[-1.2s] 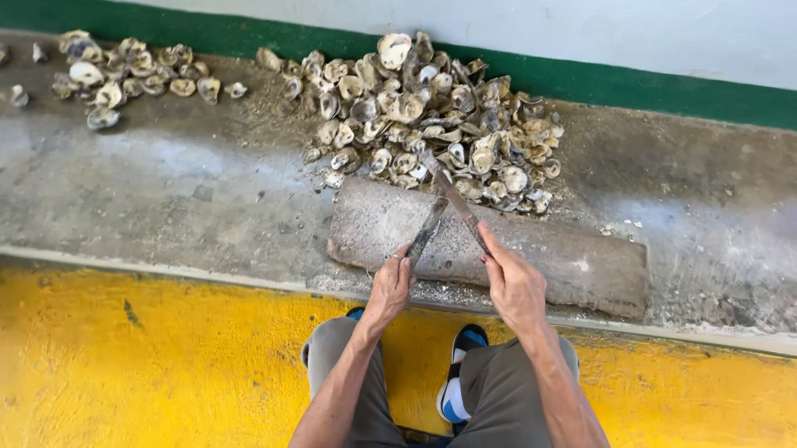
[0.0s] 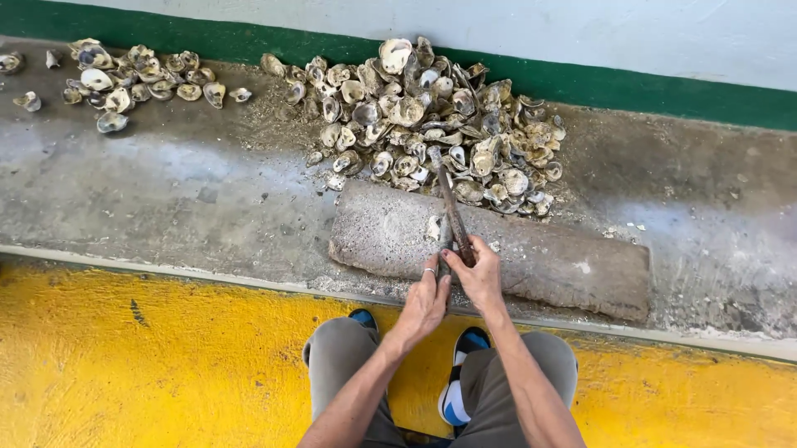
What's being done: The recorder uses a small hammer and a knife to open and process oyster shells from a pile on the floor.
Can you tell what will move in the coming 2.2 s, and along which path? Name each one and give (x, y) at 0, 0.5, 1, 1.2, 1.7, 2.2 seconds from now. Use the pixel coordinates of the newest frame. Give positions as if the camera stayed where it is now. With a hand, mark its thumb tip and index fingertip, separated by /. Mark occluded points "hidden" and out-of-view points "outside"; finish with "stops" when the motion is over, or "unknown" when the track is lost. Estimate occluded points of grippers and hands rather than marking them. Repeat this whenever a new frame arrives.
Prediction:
small rusty hammer: (452, 209) (445, 210) (440, 206) (452, 205) (468, 201) (468, 202)
gray metal knife: (445, 251) (447, 266) (449, 267) (455, 267) (471, 271) (468, 266)
small oyster shell: (432, 228) (431, 226) (432, 224) (435, 224) (432, 229) (374, 203)
left hand: (441, 274)/(432, 252) (436, 232)/(432, 216) (433, 232)/(430, 217) (435, 233)/(430, 217) (429, 233)/(428, 218) (367, 204)/(366, 196)
right hand: (446, 254)/(453, 242) (444, 255)/(451, 242) (447, 255)/(452, 240) (455, 254)/(460, 239) (469, 254)/(474, 237) (466, 252)/(470, 240)

